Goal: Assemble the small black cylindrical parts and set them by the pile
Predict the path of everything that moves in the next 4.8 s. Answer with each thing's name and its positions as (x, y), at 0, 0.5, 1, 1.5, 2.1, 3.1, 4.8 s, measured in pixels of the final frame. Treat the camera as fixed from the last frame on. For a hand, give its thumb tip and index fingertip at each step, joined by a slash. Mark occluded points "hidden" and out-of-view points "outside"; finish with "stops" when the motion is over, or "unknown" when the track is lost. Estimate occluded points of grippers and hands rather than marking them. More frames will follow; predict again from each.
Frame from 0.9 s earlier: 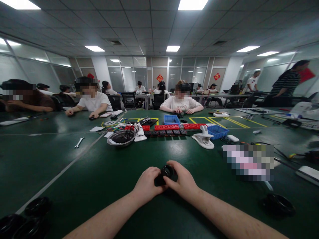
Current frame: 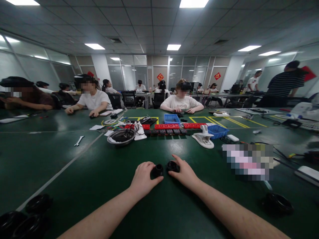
small black cylindrical insert: (172, 167) (171, 167) (171, 167) (171, 167) (171, 167) (171, 167) outside
black cylindrical housing: (158, 171) (160, 178) (178, 195) outside (309, 210) hidden hidden
left hand: (162, 177)/(158, 167) (165, 187)/(157, 178) (178, 220)/(168, 202) (179, 216)/(170, 201) (178, 208)/(171, 201) (177, 202)/(170, 200) (176, 198)/(169, 203)
right hand: (171, 174)/(172, 155) (175, 173)/(176, 176) (171, 203)/(174, 190) outside/(238, 235) (294, 202)/(303, 204) (264, 194)/(255, 186) (308, 197)/outside

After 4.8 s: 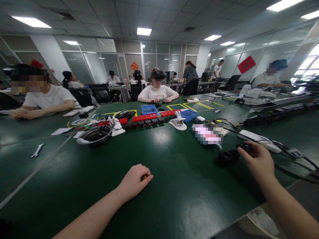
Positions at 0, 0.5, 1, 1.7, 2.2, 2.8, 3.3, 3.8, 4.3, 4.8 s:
small black cylindrical insert: (244, 147) (238, 150) (233, 153) stops
black cylindrical part: outside outside outside outside outside outside outside (111, 177) (146, 155) (147, 156)
left hand: (153, 175)/(149, 182) (154, 175)/(149, 181) (153, 176)/(149, 181) (149, 171)/(146, 183) (136, 197)/(138, 172) outside outside (117, 182)/(107, 190) (150, 161)/(145, 158) (148, 162)/(143, 151)

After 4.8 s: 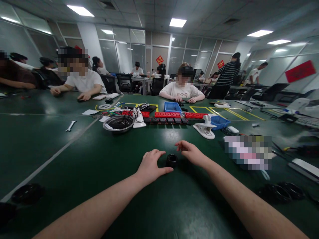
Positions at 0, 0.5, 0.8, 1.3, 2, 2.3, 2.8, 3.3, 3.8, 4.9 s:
left hand: (173, 169)/(167, 153) (176, 169)/(174, 153) (173, 167)/(172, 155) (172, 167)/(172, 156) (174, 171)/(175, 158) (174, 171)/(175, 158) (174, 167)/(171, 157) (173, 171)/(174, 158) (173, 171)/(175, 159) (174, 173)/(174, 162)
right hand: (183, 154)/(175, 146) (175, 170)/(170, 160) (171, 169)/(173, 161) (170, 172)/(168, 156) (175, 175)/(171, 165) (175, 175)/(171, 166) (169, 171)/(175, 163) (173, 176)/(170, 165) (174, 175)/(172, 166) (175, 178)/(170, 166)

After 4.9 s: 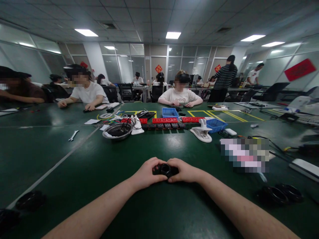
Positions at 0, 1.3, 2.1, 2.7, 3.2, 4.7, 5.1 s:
right hand: (169, 183)/(165, 171) (164, 178)/(169, 169) (169, 182)/(166, 173) (168, 183)/(168, 171) (162, 175)/(168, 167) (162, 178)/(167, 167) (168, 183)/(166, 172)

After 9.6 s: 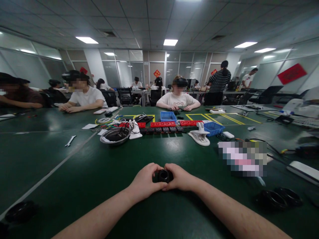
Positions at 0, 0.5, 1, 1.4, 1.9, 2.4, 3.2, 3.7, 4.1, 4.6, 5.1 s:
right hand: (163, 190)/(166, 176) (163, 191)/(162, 177) (165, 190)/(163, 178) (165, 189)/(164, 178) (160, 182)/(164, 173) (165, 191)/(163, 178) (161, 188)/(165, 176) (163, 191)/(162, 176) (166, 193)/(163, 180) (163, 192)/(166, 178) (162, 190)/(160, 173)

